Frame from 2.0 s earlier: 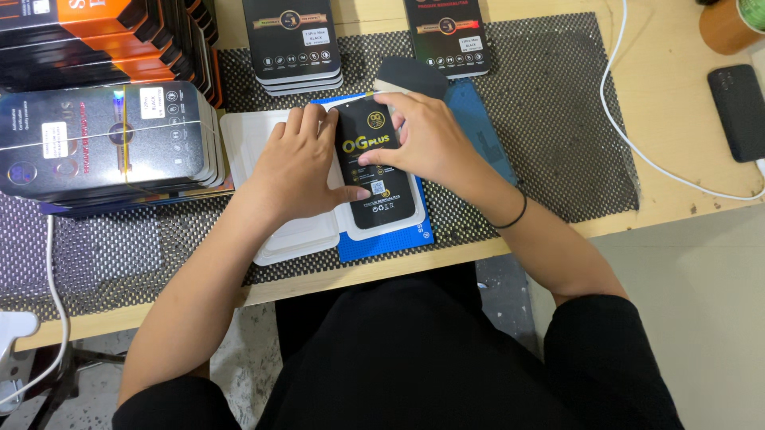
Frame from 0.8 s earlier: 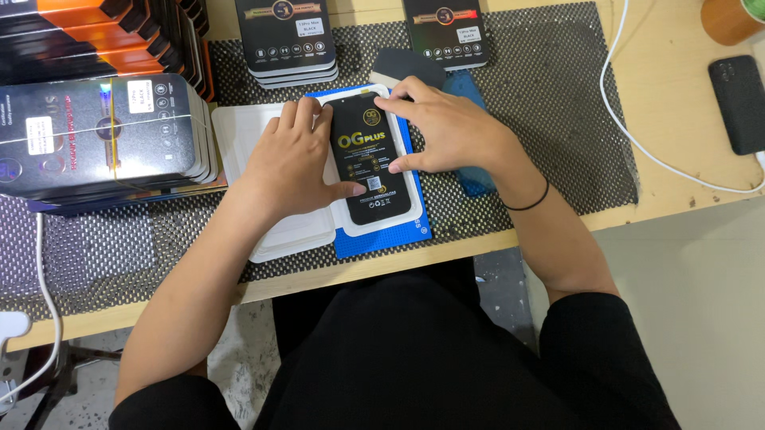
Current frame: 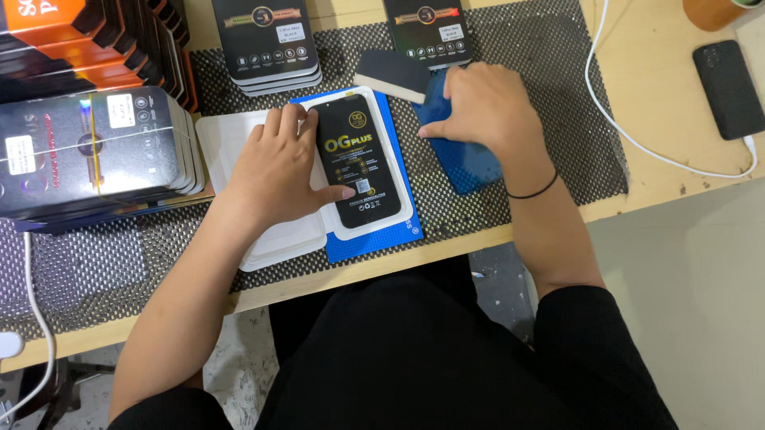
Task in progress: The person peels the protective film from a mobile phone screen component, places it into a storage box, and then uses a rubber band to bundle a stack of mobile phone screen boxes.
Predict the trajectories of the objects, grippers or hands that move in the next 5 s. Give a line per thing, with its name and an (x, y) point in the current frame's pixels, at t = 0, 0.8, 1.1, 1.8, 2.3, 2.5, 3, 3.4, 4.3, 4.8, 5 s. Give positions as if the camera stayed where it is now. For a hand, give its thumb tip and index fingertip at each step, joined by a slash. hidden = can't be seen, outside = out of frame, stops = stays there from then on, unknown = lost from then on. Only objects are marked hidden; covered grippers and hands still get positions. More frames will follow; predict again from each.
black OG Plus box with white interior: (308, 177) (312, 180) (312, 180) (312, 180) (311, 181) (311, 181) (311, 181) (323, 183) (338, 170) (368, 163) (384, 151)
translucent blue plastic sleeve: (459, 143) (430, 136) (373, 140) (293, 183) (275, 188) (280, 187) (264, 197) (285, 196) (300, 180) (319, 169) hidden
black squeegee with pale felt edge: (392, 75) (392, 75) (392, 75) (392, 75) (392, 75) (392, 75) (368, 85) (373, 76) (401, 48) (384, 33) (387, 32)
left hand: (354, 194)/(313, 123) (342, 132)/(336, 130) (331, 117)/(327, 116) (267, 111)/(275, 100) (233, 127)/(252, 108) (282, 128)/(254, 114) (243, 153)/(267, 99) (268, 147)/(297, 109) (286, 110)/(246, 105) (238, 73)/(261, 64) (371, 156)/(372, 134)
right hand: (419, 132)/(454, 99) (425, 112)/(398, 130) (381, 123)/(353, 130) (363, 115)/(369, 91) (351, 133)/(372, 93) (352, 140)/(382, 92) (366, 127)/(386, 84) (373, 113)/(382, 82) (407, 69)/(418, 70) (416, 37)/(414, 30) (435, 23)/(420, 30)

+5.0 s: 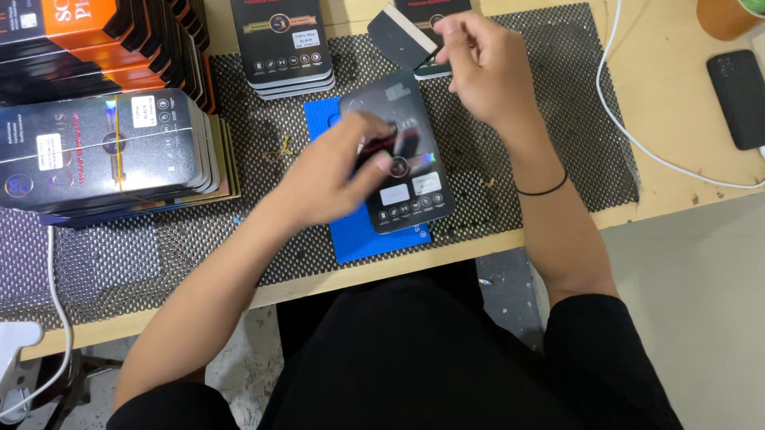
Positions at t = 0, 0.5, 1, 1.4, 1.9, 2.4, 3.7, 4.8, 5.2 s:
black OG Plus box with white interior: (396, 152) (396, 156) (387, 143) (369, 137) (331, 96) (323, 39) (267, 8) (273, 10) (273, 10)
black squeegee with pale felt edge: (402, 37) (402, 36) (362, 48) stops
left hand: (382, 156)/(384, 135) (397, 188)/(395, 149) (358, 118)/(333, 86) (344, 109)/(345, 85) (296, 74)/(294, 61) (324, 95)/(282, 48) (280, 79)/(244, 41) (346, 116)/(333, 89) (323, 109)/(327, 89)
right hand: (447, 29)/(433, 36) (401, 97)/(412, 88) (406, 78)/(409, 67) (395, 70)/(392, 53) (391, 157)/(373, 146) (370, 91)/(357, 85) (312, 62)/(312, 29) (416, 52)/(458, 8) (405, 73)/(456, 14)

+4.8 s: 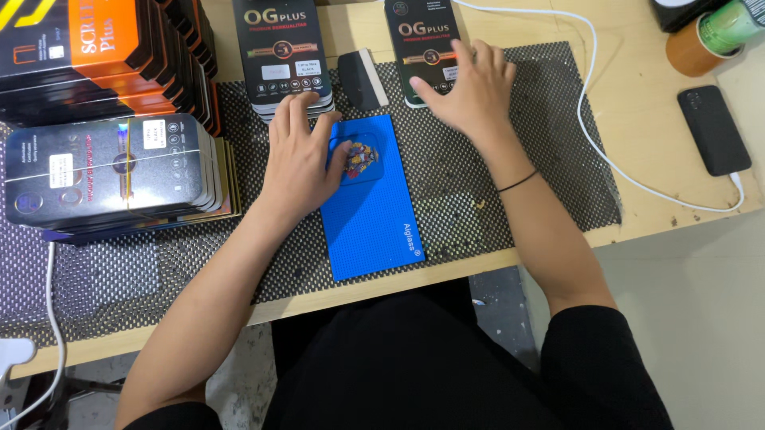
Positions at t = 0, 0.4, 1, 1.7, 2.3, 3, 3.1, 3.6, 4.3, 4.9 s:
black OG Plus box with white interior: (427, 47) (426, 45) (328, 77) (370, 179) (367, 185) (365, 186) (365, 186) (365, 187) (361, 182) (328, 181)
translucent blue plastic sleeve: hidden hidden hidden hidden hidden hidden hidden hidden (387, 185) (369, 187)
left hand: (347, 141)/(335, 117) (325, 134)/(330, 116) (297, 106)/(268, 67) (349, 153)/(323, 124) (407, 209)/(407, 191) (409, 201)/(398, 200) (410, 201)/(398, 201) (410, 203)/(397, 200) (374, 177)/(376, 194) (299, 128)/(272, 111)
right hand: (412, 83)/(450, 45) (401, 102)/(448, 50) (347, 172)/(375, 73) (400, 139)/(390, 108) (408, 150)/(390, 119) (398, 148)/(387, 121) (400, 148)/(387, 121) (402, 147)/(389, 123) (392, 148)/(390, 135) (382, 142)/(379, 126)

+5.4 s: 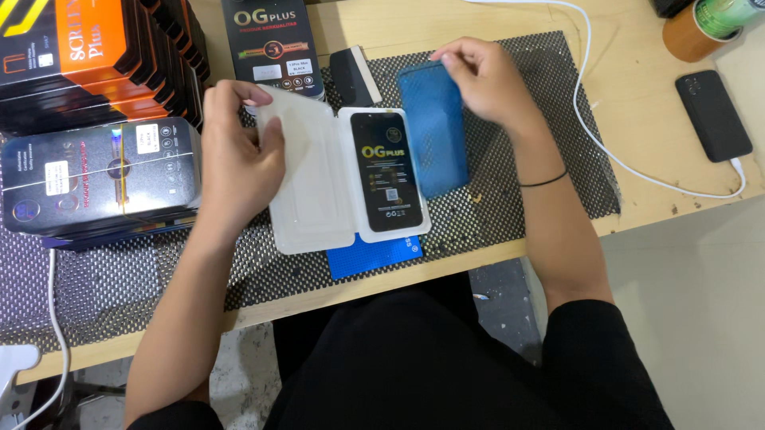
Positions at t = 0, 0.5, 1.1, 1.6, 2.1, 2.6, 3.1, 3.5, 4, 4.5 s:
black OG Plus box with white interior: (343, 174) (371, 167) (379, 172) (385, 173) (386, 173) (394, 177) (402, 119) (422, 73) (427, 60) (417, 49)
translucent blue plastic sleeve: (434, 129) (473, 92) (466, 100) stops
black OG Plus screen protector: (386, 172) (386, 172) (418, 165) (424, 167) (423, 167) (424, 145) (487, 95) (490, 92) (468, 137) (363, 188)
left hand: (270, 122)/(266, 106) (300, 120)/(298, 116) (305, 135)/(310, 127) (309, 138)/(317, 130) (316, 138)/(325, 133) (323, 143)/(332, 137) (325, 114)/(324, 111) (367, 40)/(364, 33) (357, 41)/(351, 54) (335, 148)/(340, 137)
right hand: (446, 59)/(432, 64) (430, 89)/(422, 71) (396, 115)/(418, 117) (402, 121)/(419, 120) (409, 115)/(422, 119) (416, 89)/(420, 102) (516, 13)/(510, 16) (506, 7)/(499, 28) (426, 65)/(447, 79) (378, 100)/(381, 121)

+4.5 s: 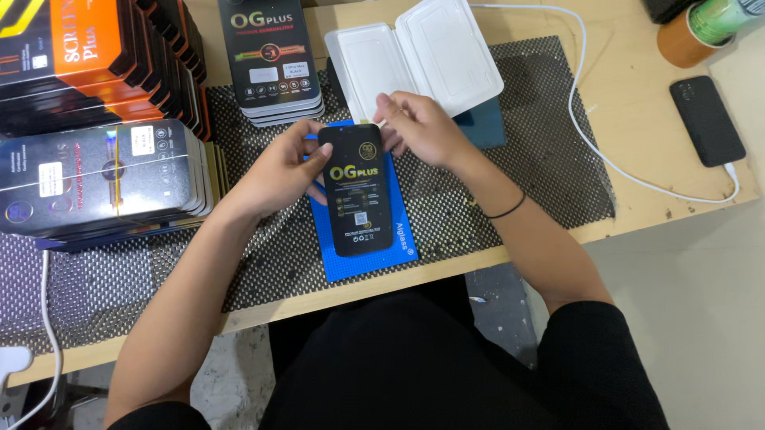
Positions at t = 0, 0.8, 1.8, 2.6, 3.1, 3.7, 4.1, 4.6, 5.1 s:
black OG Plus screen protector: (355, 190) (351, 181) (354, 182) (352, 184) (353, 183) (355, 182) (345, 173) (353, 179) (347, 162)
left hand: (331, 149)/(336, 139) (321, 146)/(313, 130) (418, 301)/(387, 227) (420, 290)/(385, 231) (416, 285)/(389, 233) (415, 283)/(389, 244) (413, 285)/(390, 245) (322, 260)/(324, 254) (367, 240)/(356, 224)
right hand: (374, 102)/(377, 122) (363, 143)/(357, 116) (358, 128)/(351, 119) (369, 144)/(369, 144) (406, 120)/(408, 122) (410, 124)/(413, 126) (348, 200)/(349, 203) (273, 279)/(286, 253) (294, 243)/(296, 241)

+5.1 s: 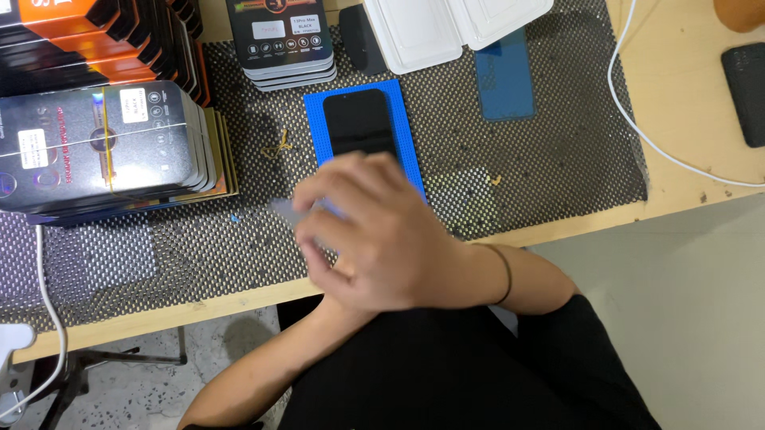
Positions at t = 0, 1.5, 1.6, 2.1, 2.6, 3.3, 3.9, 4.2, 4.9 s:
black squeegee with pale felt edge: (360, 38) (360, 38) (360, 38) (360, 38) (360, 38) (360, 43) (405, 34) (429, 167) (388, 223)
black OG Plus screen protector: (362, 141) (368, 161) stops
left hand: (380, 225)/(368, 207) (431, 275)/(396, 231) (431, 275)/(395, 231) (431, 275)/(396, 232) (431, 274)/(395, 232) (427, 281)/(394, 232) (361, 207)/(358, 199) (348, 135)/(353, 112) (370, 100)/(362, 88)
right hand: (305, 238)/(307, 236) (378, 78)/(375, 86) (379, 75)/(376, 84) (371, 70)/(369, 77) (374, 65)/(372, 73) (355, 79)/(375, 50) (433, 27)/(450, 46) (427, 164)/(440, 161) (408, 221)/(390, 220)

